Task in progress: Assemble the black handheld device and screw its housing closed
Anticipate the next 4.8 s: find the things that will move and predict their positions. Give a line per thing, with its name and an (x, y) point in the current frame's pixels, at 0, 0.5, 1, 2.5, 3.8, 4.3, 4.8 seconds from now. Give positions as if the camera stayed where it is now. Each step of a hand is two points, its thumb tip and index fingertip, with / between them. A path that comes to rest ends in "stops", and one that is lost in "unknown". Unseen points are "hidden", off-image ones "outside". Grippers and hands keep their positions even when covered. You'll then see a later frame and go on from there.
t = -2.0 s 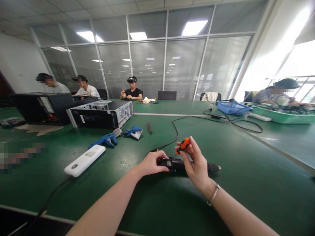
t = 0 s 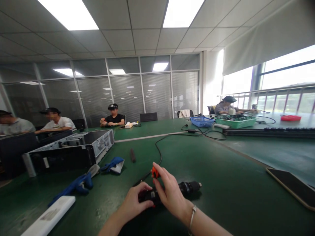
orange-handled screwdriver: (155, 174) (154, 180) (155, 178) (155, 177) (149, 190) (136, 186) (137, 184)
black housing cover: (156, 195) (153, 196) (155, 196) (156, 198) (162, 195) (166, 193) (169, 191)
right hand: (158, 182)/(153, 165) (155, 187)/(152, 169) (156, 183)/(152, 168) (156, 183)/(152, 167) (152, 196)/(150, 182) (139, 189)/(131, 175) (141, 189)/(132, 174)

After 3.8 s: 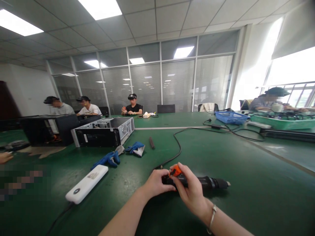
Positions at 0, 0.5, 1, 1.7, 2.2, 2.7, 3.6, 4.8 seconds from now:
orange-handled screwdriver: (174, 172) (160, 167) (162, 166) (162, 167) (161, 167) (162, 168) (162, 169) (177, 177)
black housing cover: (183, 180) (186, 179) (190, 178) (190, 179) (189, 180) (190, 180) hidden (186, 181)
right hand: (177, 178)/(177, 165) (163, 170)/(157, 157) (165, 171)/(158, 156) (166, 171)/(158, 157) (165, 174)/(158, 158) (165, 172)/(157, 159) (165, 172)/(158, 157) (178, 187)/(181, 166)

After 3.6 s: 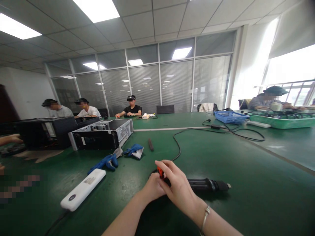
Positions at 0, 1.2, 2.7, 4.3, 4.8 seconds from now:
orange-handled screwdriver: (160, 173) (177, 181) (184, 216) stops
black corded handheld device body: hidden (194, 188) (193, 187) (297, 178) (298, 178)
black housing cover: hidden (185, 185) (186, 183) (281, 168) (279, 166)
right hand: (164, 176)/(156, 160) (178, 193)/(180, 170) (190, 195)/(183, 178) (285, 172)/(293, 174) unknown

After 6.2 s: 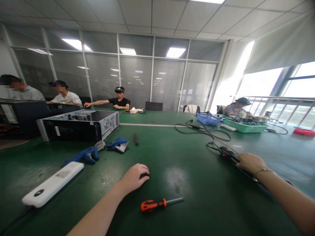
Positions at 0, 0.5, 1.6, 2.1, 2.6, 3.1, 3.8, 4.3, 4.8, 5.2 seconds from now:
black corded handheld device body: (248, 168) (249, 172) (249, 172) (249, 172) (237, 168) (185, 158) (172, 167) (173, 167) (172, 168) (170, 169)
black housing cover: (236, 157) (224, 162) (168, 176) (167, 177) (167, 180) (167, 180) (166, 181) (166, 175) (166, 164) (165, 164)
left hand: (149, 178)/(151, 177) (149, 179)/(151, 177) (153, 186)/(155, 168) (153, 186)/(155, 174) (154, 190)/(155, 176) (154, 190)/(155, 176) (154, 191)/(156, 176) (153, 183)/(158, 170) (154, 170)/(155, 160) (152, 171)/(155, 160)
right hand: (235, 155)/(238, 154) (226, 168)/(230, 167) (180, 182)/(173, 170) (216, 157)/(220, 152) (233, 164)/(233, 163) (187, 161)/(186, 150) (173, 170)/(169, 157) (173, 169)/(171, 162) stops

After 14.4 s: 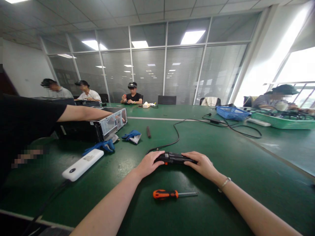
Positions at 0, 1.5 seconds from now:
orange-handled screwdriver: (173, 194) (177, 144)
right hand: (186, 162)/(181, 154) (174, 152)/(174, 137)

